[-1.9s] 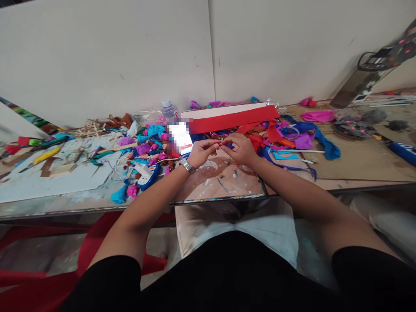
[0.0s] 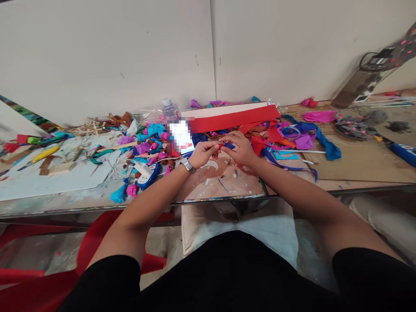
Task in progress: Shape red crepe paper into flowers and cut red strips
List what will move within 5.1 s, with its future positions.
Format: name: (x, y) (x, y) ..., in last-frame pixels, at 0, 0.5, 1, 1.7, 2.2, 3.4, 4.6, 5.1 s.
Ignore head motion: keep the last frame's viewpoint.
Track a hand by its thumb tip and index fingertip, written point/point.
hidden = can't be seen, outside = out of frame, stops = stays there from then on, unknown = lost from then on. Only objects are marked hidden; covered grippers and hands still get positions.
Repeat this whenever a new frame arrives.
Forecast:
left hand: (221, 146)/(223, 150) (223, 148)/(223, 146) (221, 146)/(221, 146) (221, 147)/(220, 146) (222, 149)/(224, 145) (221, 146)/(223, 148) (220, 149)/(223, 141) (219, 148)/(223, 142)

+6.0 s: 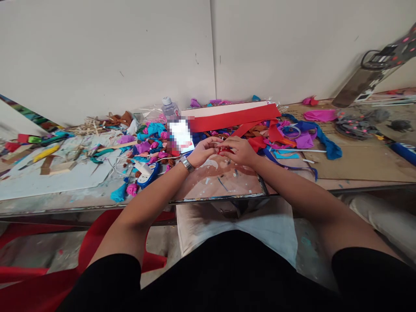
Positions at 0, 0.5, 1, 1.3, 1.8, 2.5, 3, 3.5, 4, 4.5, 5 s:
left hand: (219, 152)/(221, 143) (218, 144)/(215, 145) (222, 147)/(218, 148) (223, 148)/(220, 150) (222, 151)/(218, 153) (222, 149)/(221, 143) (223, 151)/(222, 146) (222, 150)/(222, 140) (220, 145)/(220, 141) (220, 145)/(220, 144) (221, 145)/(219, 148)
right hand: (219, 154)/(216, 147) (219, 152)/(219, 146) (219, 152)/(217, 144) (219, 152)/(219, 146) (219, 154)/(216, 149) (222, 152)/(224, 147) (221, 151)/(225, 147) (223, 145)/(227, 143) stops

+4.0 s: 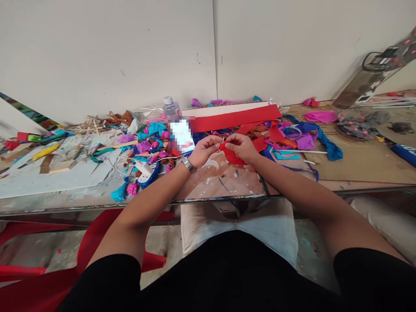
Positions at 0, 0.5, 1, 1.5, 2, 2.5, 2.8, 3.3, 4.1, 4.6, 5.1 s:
red crepe paper strip: (231, 153) (231, 153) (231, 153) (230, 154) (229, 154) (225, 148) (225, 146) (226, 146) (224, 150) stops
right hand: (224, 145)/(227, 144) (225, 143)/(228, 143) (225, 144)/(228, 143) (223, 145)/(228, 144) (221, 154)/(229, 149) (221, 155)/(227, 148) (222, 148)/(224, 147) stops

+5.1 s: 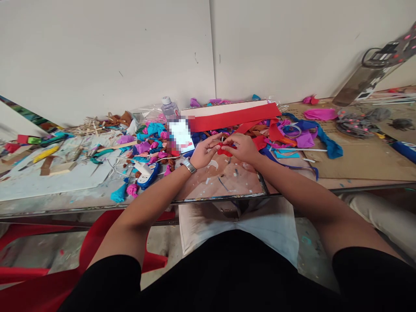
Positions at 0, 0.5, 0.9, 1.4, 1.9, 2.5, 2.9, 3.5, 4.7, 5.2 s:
left hand: (221, 148)/(222, 134) (219, 145)/(221, 136) (221, 147)/(224, 137) (222, 150)/(225, 135) (221, 149)/(223, 136) (221, 146)/(220, 140) (223, 149)/(223, 146) (220, 144)/(222, 142) (218, 141)/(216, 144) (216, 139)/(214, 144)
right hand: (221, 148)/(224, 146) (221, 148)/(223, 145) (221, 148)/(224, 147) (221, 150)/(218, 145) (222, 147)/(224, 143) (222, 150)/(224, 145) (221, 153)/(226, 148) (223, 149)/(225, 145) (225, 144)/(223, 139) (226, 142)/(226, 137)

